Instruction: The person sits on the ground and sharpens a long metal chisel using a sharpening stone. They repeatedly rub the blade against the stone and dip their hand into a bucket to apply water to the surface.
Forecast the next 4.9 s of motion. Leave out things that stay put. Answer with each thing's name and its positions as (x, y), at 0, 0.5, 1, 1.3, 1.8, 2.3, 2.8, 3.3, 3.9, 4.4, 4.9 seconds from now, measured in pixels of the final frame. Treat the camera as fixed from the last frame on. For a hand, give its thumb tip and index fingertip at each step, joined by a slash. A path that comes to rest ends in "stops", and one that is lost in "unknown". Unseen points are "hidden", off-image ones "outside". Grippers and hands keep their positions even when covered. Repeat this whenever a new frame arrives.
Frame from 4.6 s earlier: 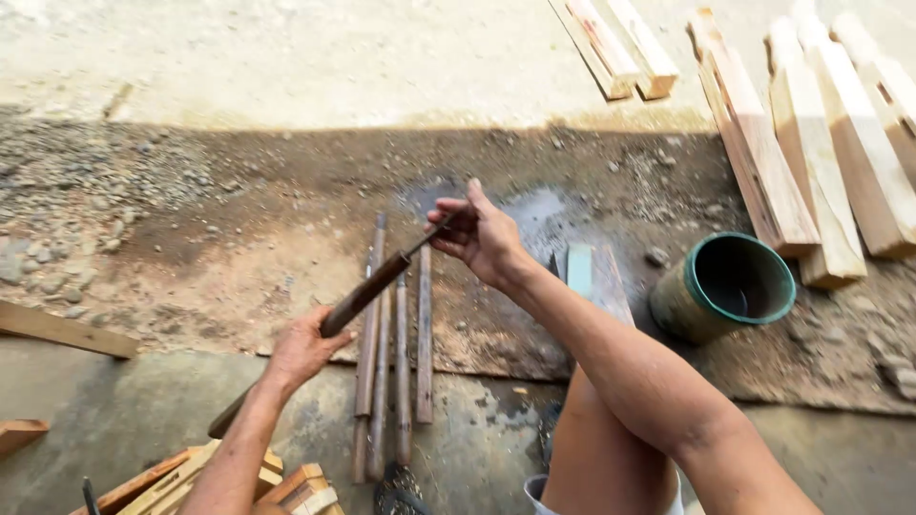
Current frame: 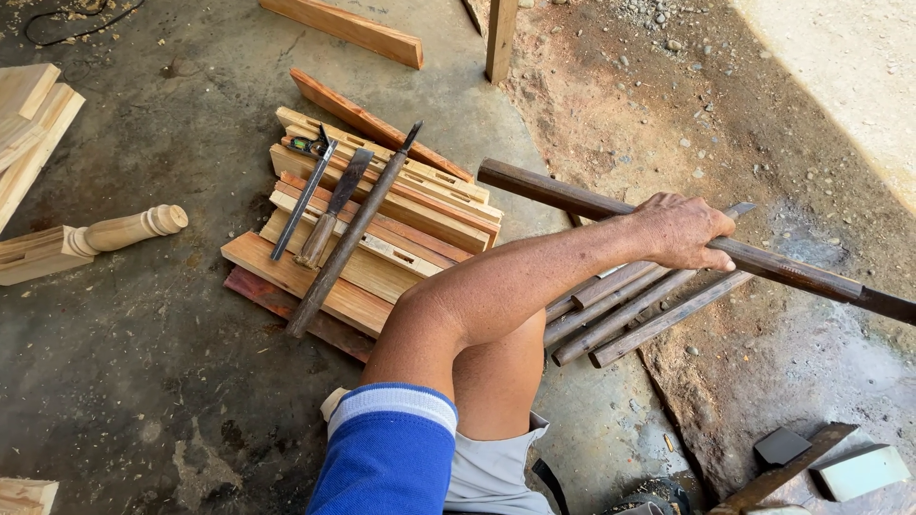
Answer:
long dark-handled flat chisel: (723, 252) (726, 251) (719, 250) (669, 246) (637, 241) (632, 242) (631, 243) (630, 243) (632, 246) (636, 247) (639, 248)
left hand: (728, 271)/(716, 246) (731, 271)/(720, 248) (733, 270)/(718, 247) (715, 277)/(700, 260) (710, 269)/(686, 254) (707, 276)/(685, 257) (708, 279)/(686, 260) (707, 280)/(688, 261) (706, 282)/(685, 263) (710, 284)/(690, 265) (714, 286)/(691, 267)

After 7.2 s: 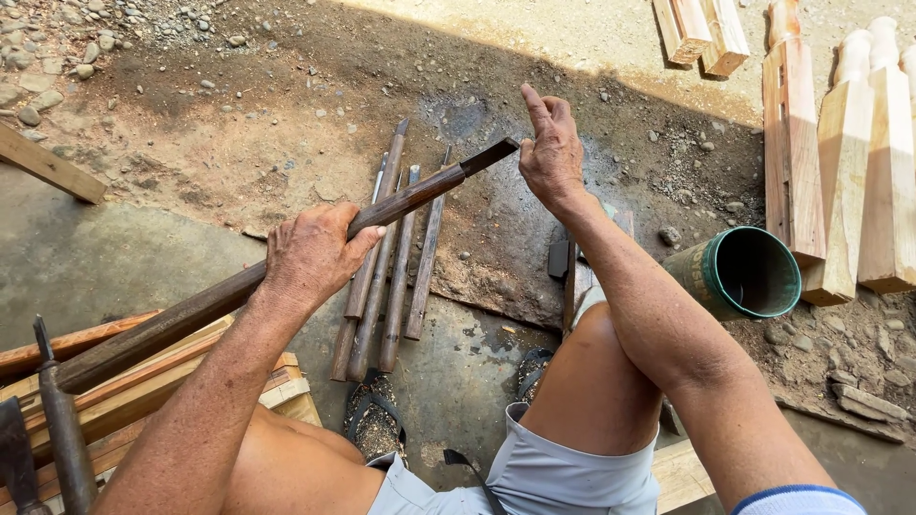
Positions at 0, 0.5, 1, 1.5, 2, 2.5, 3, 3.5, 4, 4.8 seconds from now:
right hand: (530, 146)/(526, 86) (534, 146)/(525, 86) (529, 145)/(536, 87) (519, 146)/(531, 89) (509, 148)/(517, 89) (515, 146)/(533, 90) (517, 143)/(540, 89) (523, 144)/(526, 86) (525, 144)/(520, 87) (529, 139)/(536, 114)

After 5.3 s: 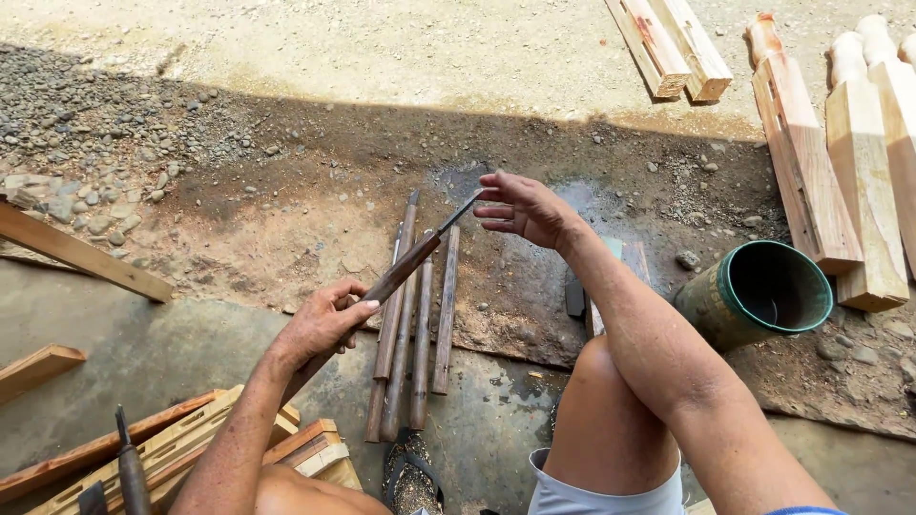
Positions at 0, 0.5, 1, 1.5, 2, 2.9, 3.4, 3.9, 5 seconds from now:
long dark-handled flat chisel: (369, 298) (372, 299) (372, 298) (370, 303) (371, 306) (371, 309) (181, 451) outside hidden
long brown-handled skew chisel: (395, 293) (395, 293) (395, 293) (395, 293) (395, 293) (395, 293) (395, 293) (395, 293) (419, 277)
left hand: (375, 309)/(371, 304) (363, 298)/(375, 308) (365, 298)/(374, 313) (368, 305)/(376, 311) (369, 305)/(376, 315) (369, 307)/(374, 318) (202, 454)/(195, 454) outside (418, 364)/(390, 352)
right hand: (513, 163)/(485, 180) (482, 194)/(479, 186) (478, 196)/(478, 178) (493, 186)/(492, 155) (488, 190)/(486, 160) (489, 190)/(472, 160) unknown

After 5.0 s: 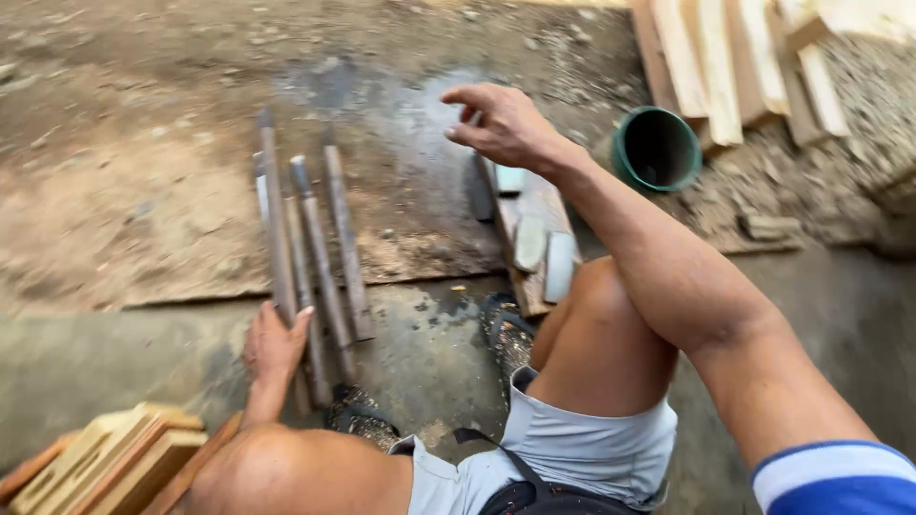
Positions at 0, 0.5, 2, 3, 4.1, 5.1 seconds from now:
long brown-handled skew chisel: (278, 229) (160, 195) (404, 278) (339, 281) (472, 245) (650, 373)
left hand: (307, 314)/(270, 309) (249, 311)/(251, 297) (397, 331)/(385, 308) (330, 344)/(317, 322) (463, 300)/(456, 264) (318, 335)/(318, 290)
right hand: (454, 135)/(451, 102) (608, 187)/(605, 168) (563, 215)/(552, 213) (623, 134)/(635, 144) (615, 177)/(600, 165) (570, 279)/(566, 264)

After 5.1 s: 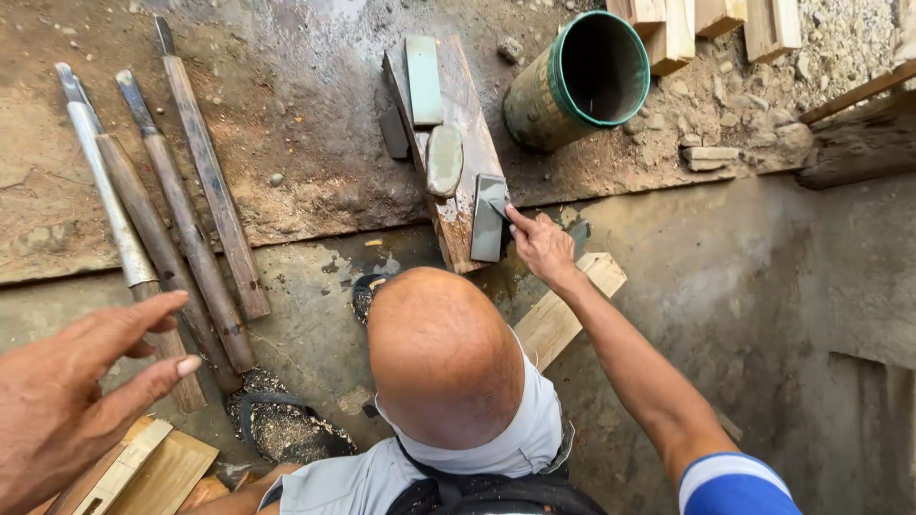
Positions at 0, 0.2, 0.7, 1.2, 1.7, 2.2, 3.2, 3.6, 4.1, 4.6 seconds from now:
long brown-handled skew chisel: (580, 293) (594, 300) (568, 319) (556, 324) (553, 266) (556, 273) (551, 314) (557, 288) (564, 257) (559, 270)
left hand: (197, 374)/(182, 305) (188, 368)/(177, 295) (188, 378)/(182, 307) (175, 382)/(172, 310) (172, 381)/(159, 313) (162, 388)/(158, 318) (117, 396)/(104, 319) (138, 429)/(121, 355) (163, 421)/(153, 361) (148, 406)/(135, 341)
right hand: (515, 224)/(510, 205) (513, 223)/(510, 206) (507, 254)/(499, 232) (505, 254)/(500, 234) (510, 200)/(506, 192) (504, 196)/(502, 178) (502, 256)/(499, 238) (512, 231)/(514, 210) (515, 206)/(518, 190) (512, 198)/(510, 182)

